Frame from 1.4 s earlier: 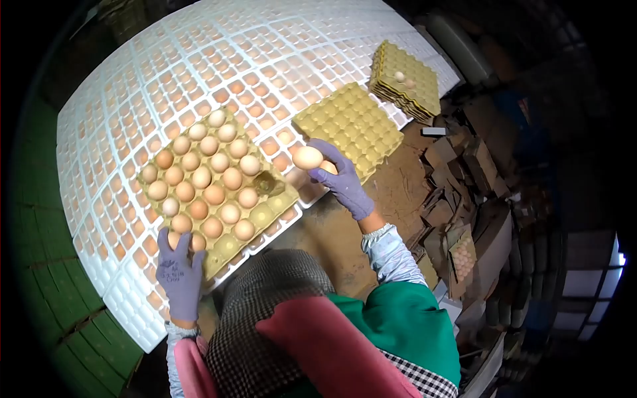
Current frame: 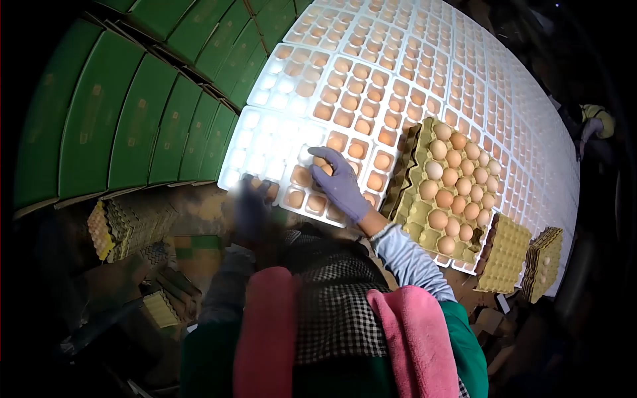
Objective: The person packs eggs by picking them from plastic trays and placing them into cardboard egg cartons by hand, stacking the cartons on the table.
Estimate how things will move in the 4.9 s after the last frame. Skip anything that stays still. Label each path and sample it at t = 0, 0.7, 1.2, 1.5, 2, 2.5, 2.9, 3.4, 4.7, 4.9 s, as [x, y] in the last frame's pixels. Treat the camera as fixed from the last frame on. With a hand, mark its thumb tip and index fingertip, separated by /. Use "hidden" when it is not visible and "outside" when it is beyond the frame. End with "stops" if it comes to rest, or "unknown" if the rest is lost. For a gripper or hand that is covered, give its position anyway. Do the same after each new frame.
pair of light brown eggs: [321, 165] [317, 144] [317, 144] [317, 144] [317, 144] hidden hidden hidden hidden hidden
handful of brown eggs: [437, 202] [437, 202] [432, 208] [440, 208] [402, 169] [357, 143] [288, 120] [265, 129] hidden hidden
handful of light brown eggs: [455, 239] [455, 239] [485, 257] [467, 253] [488, 215] [470, 187] [350, 116] [297, 102] [545, 272] [550, 275]
left hand: [269, 198]/[265, 183] [302, 148]/[303, 136] [444, 225]/[449, 208] [473, 225]/[466, 218] [433, 194]/[431, 165] [375, 165]/[372, 131] [295, 127]/[284, 98] [261, 117]/[264, 113] [292, 102]/[283, 90] [369, 129]/[360, 115]
right hand: [315, 169]/[313, 154] [394, 217]/[397, 200] [483, 255]/[483, 245] [468, 259]/[476, 242] [483, 225]/[488, 213] [483, 192]/[468, 170] [351, 119]/[352, 111] [286, 123]/[287, 106] [545, 270]/[546, 272] [549, 272]/[551, 276]

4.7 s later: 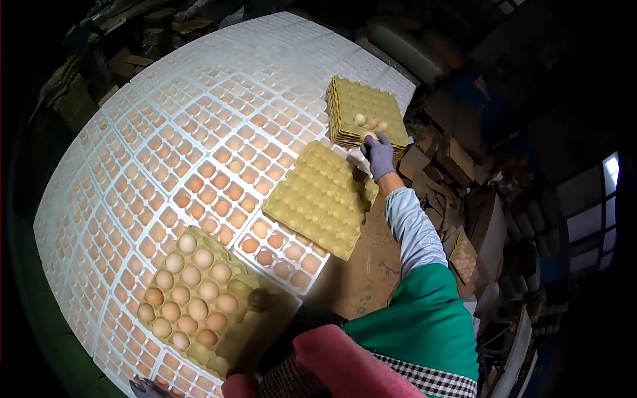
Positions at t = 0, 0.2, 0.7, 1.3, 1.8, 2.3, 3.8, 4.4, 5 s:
handful of light brown eggs: [368, 137] [381, 115] [377, 132] [377, 132] [377, 132] hidden hidden hidden hidden
handful of tan eggs: [195, 320] [195, 320] [200, 318] [194, 336] [207, 318] [169, 327] outside hidden hidden
handful of pale eggs: [204, 259] [204, 259] [213, 266] [205, 252] [192, 231] [186, 243] outside hidden hidden
pair of whitish eggs: [170, 333] [170, 333] [170, 333] [170, 333] [170, 333] [170, 333] [170, 333] [161, 347] outside
brown egg: [216, 321] [216, 321] [216, 321] [216, 321] [216, 321] [216, 321] [216, 321] [214, 289] [187, 299]
left hand: [138, 379]/[129, 378] [151, 368]/[142, 362] [228, 334]/[208, 320] [201, 348]/[183, 338] [209, 326]/[187, 313] [179, 354]/[160, 343] outside [165, 358]/[152, 349] outside
right hand: [367, 136]/[371, 130] [377, 114]/[384, 110] [233, 277]/[215, 272] [208, 266]/[191, 256] [198, 250]/[183, 233] [158, 256]/[159, 268] outside [199, 312]/[193, 309] [182, 333]/[170, 318]

